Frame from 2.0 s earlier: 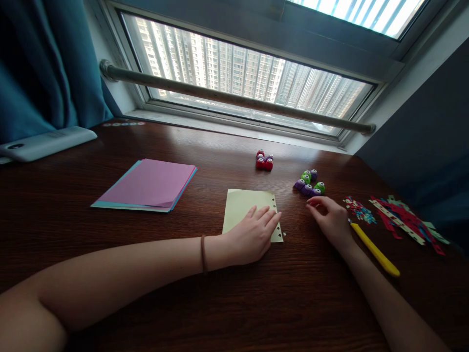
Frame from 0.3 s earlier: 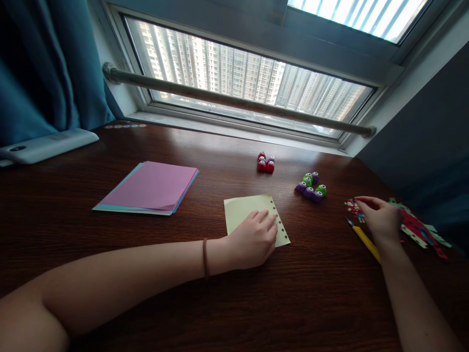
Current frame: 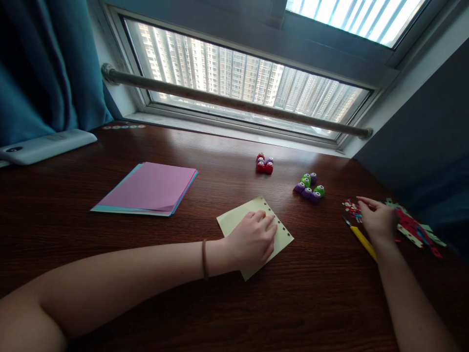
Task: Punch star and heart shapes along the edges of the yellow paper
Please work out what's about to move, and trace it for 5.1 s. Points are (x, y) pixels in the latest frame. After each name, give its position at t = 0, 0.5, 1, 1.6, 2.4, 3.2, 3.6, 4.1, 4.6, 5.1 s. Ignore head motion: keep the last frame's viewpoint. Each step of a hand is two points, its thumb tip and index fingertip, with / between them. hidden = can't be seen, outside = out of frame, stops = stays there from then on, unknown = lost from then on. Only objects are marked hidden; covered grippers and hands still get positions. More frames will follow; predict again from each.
yellow paper sheet: (254, 233) (255, 212) (250, 214) (261, 243) (276, 251) (271, 252) stops
red one-eyed craft punch: (269, 168) (269, 168) (269, 168) (269, 168) (269, 168) (269, 168) (269, 168) (272, 169) (298, 213) (299, 215)
left hand: (275, 242)/(278, 229) (278, 241)/(272, 240) (275, 237)/(271, 237) (269, 241)/(273, 238) (268, 239)/(267, 236) (283, 261)/(290, 247) (281, 265)/(283, 252) (282, 263)/(283, 249) (283, 261)/(277, 215) (282, 257)/(278, 216)
right hand: (362, 202)/(359, 199) (352, 200)/(350, 196) (347, 200)/(344, 197) (344, 199)/(342, 197) (343, 199)/(341, 196) (327, 198)/(326, 196) (275, 177)/(272, 167) (271, 172)/(270, 166) (298, 219)/(296, 206) (300, 223)/(295, 208)

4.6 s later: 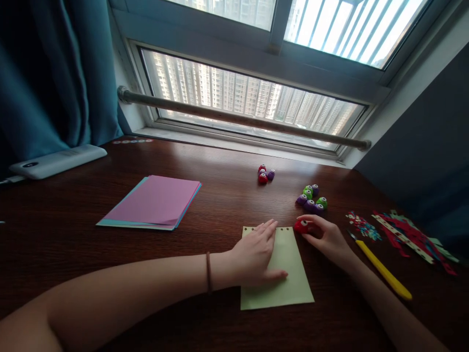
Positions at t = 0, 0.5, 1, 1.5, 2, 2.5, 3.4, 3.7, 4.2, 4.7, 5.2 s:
red one-eyed craft punch: (302, 226) (302, 228) (303, 226) (302, 227) (301, 227) (300, 228) (296, 234) stops

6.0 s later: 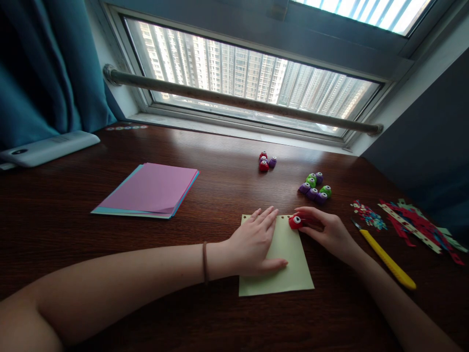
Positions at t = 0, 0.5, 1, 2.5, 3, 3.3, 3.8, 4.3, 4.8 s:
yellow paper sheet: (275, 254) (275, 257) (275, 257) (275, 257) (272, 254) (273, 254) (276, 258) (286, 235) (281, 221)
red one-eyed craft punch: (295, 222) hidden hidden hidden (311, 209) (315, 205) stops
left hand: (289, 268)/(283, 218) (300, 264)/(302, 210) (317, 262)/(315, 211) (312, 248)/(309, 208) (294, 274)/(281, 229) (295, 276)/(281, 230) (287, 249)/(275, 228) (302, 214)/(298, 227) (309, 224)/(305, 230)

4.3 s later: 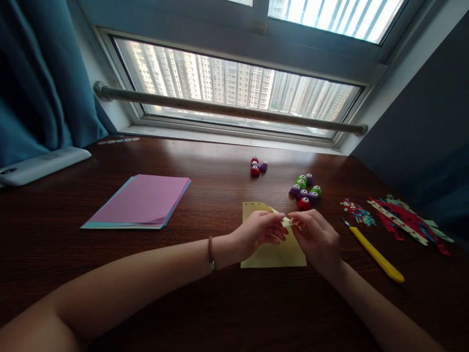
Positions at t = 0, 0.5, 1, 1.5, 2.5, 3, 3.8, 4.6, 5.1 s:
yellow paper sheet: (271, 238) (264, 224) (269, 233) (271, 239) (281, 251) (280, 249) (284, 252) (223, 297) (206, 308)
left hand: (288, 216)/(287, 228) (293, 226)/(292, 231) (292, 223)/(290, 233) (300, 234)/(295, 243) (298, 236)/(297, 244) (291, 232)/(296, 243) (295, 232)/(309, 224) (279, 220)/(278, 213) (239, 283)/(244, 259)
right hand: (295, 223)/(289, 218) (295, 228)/(293, 226) (296, 229)/(296, 230) (297, 233)/(299, 236) (300, 232)/(300, 239) (300, 232)/(301, 238) (305, 219)/(305, 223) (333, 193)/(335, 195) (370, 202)/(367, 201)

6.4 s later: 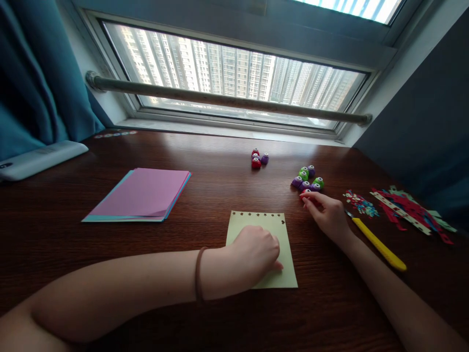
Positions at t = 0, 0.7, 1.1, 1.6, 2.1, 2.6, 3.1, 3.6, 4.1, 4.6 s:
red one-eyed craft punch: (256, 163) (256, 163) (256, 163) (256, 163) (256, 163) (256, 163) (257, 167) (263, 172) (283, 193) (289, 209)
left hand: (280, 270)/(266, 254) (282, 271)/(267, 253) (281, 268)/(270, 255) (275, 292)/(283, 252) (274, 301)/(285, 250) (271, 299)/(284, 250) (273, 301)/(285, 250) (273, 301)/(285, 251) (273, 281)/(273, 231) (271, 270)/(260, 218)
right hand: (304, 201)/(301, 197) (300, 204)/(297, 200) (302, 203)/(298, 200) (296, 207)/(294, 204) (284, 202)/(285, 208) (254, 176)/(253, 158) (257, 175)/(257, 161) (261, 174)/(260, 162) (279, 196)/(280, 186) (286, 214)/(286, 203)

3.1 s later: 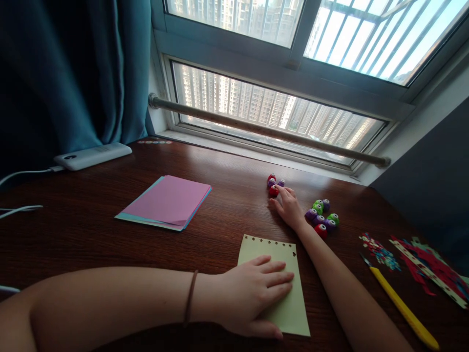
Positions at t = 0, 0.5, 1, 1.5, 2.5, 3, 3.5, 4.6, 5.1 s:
red one-eyed craft punch: (273, 192) (278, 197) (299, 223) (303, 242) (304, 245) (301, 248) (297, 253) stops
left hand: (284, 347)/(299, 288) (285, 348)/(300, 289) (286, 323)/(288, 263) (282, 309)/(274, 246) (278, 301)/(274, 247) (281, 303)/(273, 247) (281, 306)/(273, 247) unknown
right hand: (274, 200)/(275, 186) (277, 200)/(278, 188) (296, 227)/(298, 216) (302, 247)/(301, 235) (300, 248)/(300, 240) (297, 253)/(298, 243) (296, 259)/(295, 244) stops

